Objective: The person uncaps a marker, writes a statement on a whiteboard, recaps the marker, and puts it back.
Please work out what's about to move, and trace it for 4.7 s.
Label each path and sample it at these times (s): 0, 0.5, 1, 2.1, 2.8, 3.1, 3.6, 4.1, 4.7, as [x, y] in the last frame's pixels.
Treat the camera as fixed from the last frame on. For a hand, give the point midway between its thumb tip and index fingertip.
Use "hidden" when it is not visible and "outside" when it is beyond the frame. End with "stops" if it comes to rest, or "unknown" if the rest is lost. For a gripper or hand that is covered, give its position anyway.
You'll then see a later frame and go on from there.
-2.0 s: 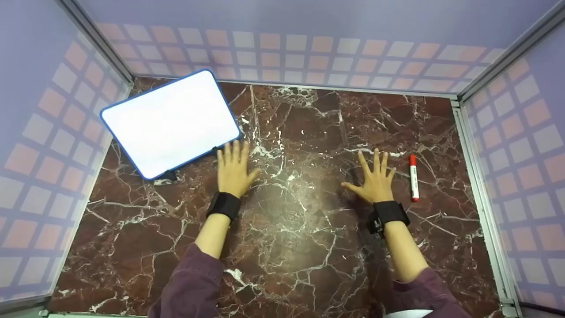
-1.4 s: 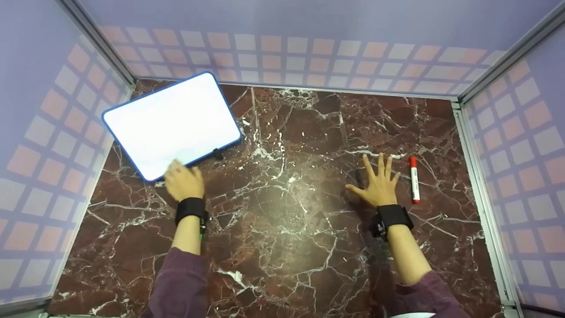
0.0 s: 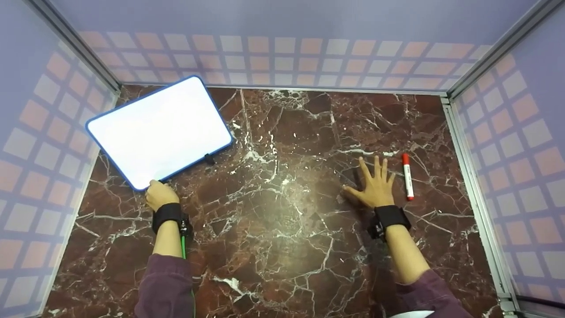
blue-framed whiteboard: [161, 133] [185, 132] [226, 130] [296, 146] [310, 156] stops
white marker with red end: [409, 180] [409, 180] [409, 180] [409, 180] [409, 180] [409, 180] [408, 171] [404, 170] [380, 163]
red marker cap: [405, 159] [405, 159] [405, 159] [405, 159] [405, 159] [405, 159] [405, 159] [402, 155] [368, 150]
left hand: [160, 181] [176, 177] [207, 174] [262, 185] [273, 195] [273, 195] [248, 187] [240, 181] [257, 167]
right hand: [350, 171] [355, 171] [363, 170] [374, 172] [379, 173] [391, 167] [402, 169] [404, 169] [375, 156]

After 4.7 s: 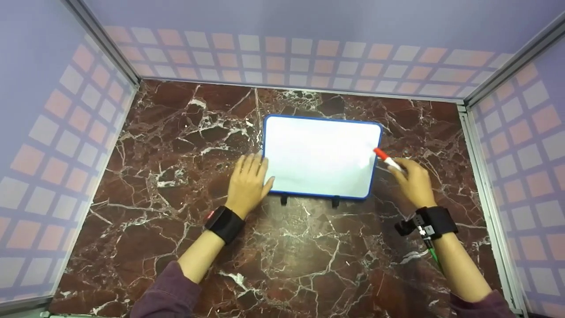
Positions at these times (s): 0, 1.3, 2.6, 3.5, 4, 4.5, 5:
white marker with red end: [394, 164] [330, 190] hidden [357, 178] [361, 174] [360, 173] [358, 170]
red marker cap: [380, 154] hidden hidden [245, 161] [200, 167] [185, 182] [181, 183]
left hand: [268, 165] [314, 182] unknown
right hand: [387, 161] [325, 189] unknown

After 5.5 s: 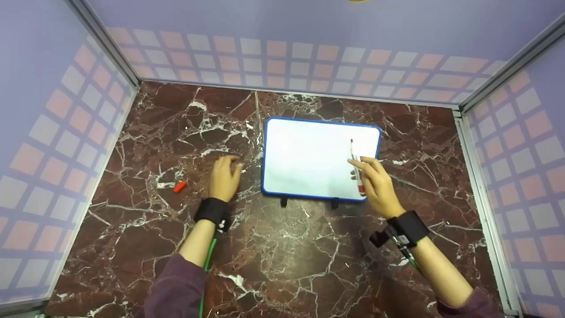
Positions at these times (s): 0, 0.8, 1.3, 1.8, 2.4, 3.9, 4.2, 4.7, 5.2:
white marker with red end: [358, 168] [337, 166] [314, 156] [298, 158] [293, 153] [291, 165] [290, 165] [294, 163] [300, 162]
left hand: [236, 158] [259, 164] stops
right hand: [353, 163] [321, 155] [303, 149] [290, 151] [283, 147] [283, 160] [282, 158] [286, 157] [293, 155]

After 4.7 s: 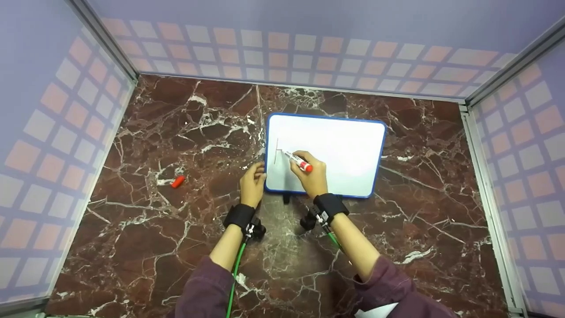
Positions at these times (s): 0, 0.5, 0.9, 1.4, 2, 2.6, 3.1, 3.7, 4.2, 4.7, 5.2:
white marker with red end: [297, 160] [304, 158] [304, 156] [303, 156] [302, 171] [307, 166] [308, 167] [314, 165] [309, 164] [306, 170] [307, 174]
right hand: [289, 154] [296, 152] [297, 148] [296, 150] [295, 164] [300, 161] [301, 161] [307, 157] [302, 157] [299, 163] [301, 168]

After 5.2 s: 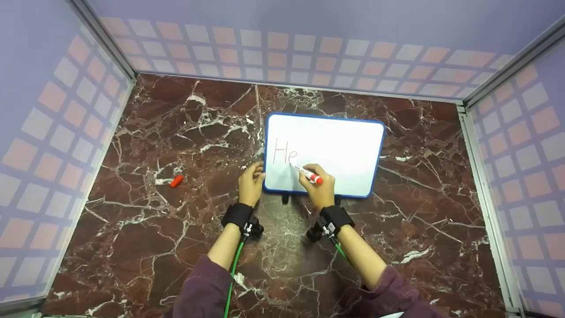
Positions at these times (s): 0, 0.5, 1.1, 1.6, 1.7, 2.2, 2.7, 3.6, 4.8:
white marker with red end: [306, 173] [309, 173] [312, 171] [317, 161] [318, 159] [318, 155] [317, 162] [313, 174] [324, 157]
right hand: [300, 167] [301, 167] [305, 164] [310, 154] [311, 151] [311, 148] [310, 154] [306, 167] [318, 149]

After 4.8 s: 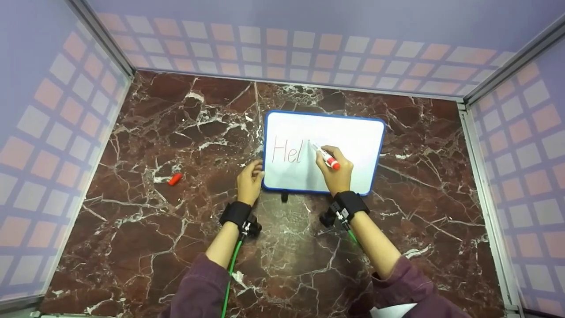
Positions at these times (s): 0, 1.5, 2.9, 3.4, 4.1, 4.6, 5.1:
white marker with red end: [324, 155] [319, 174] [328, 172] [327, 171] [331, 165] [335, 170] [333, 174]
right hand: [318, 147] [313, 167] [322, 165] [320, 164] [324, 158] [328, 161] [327, 166]

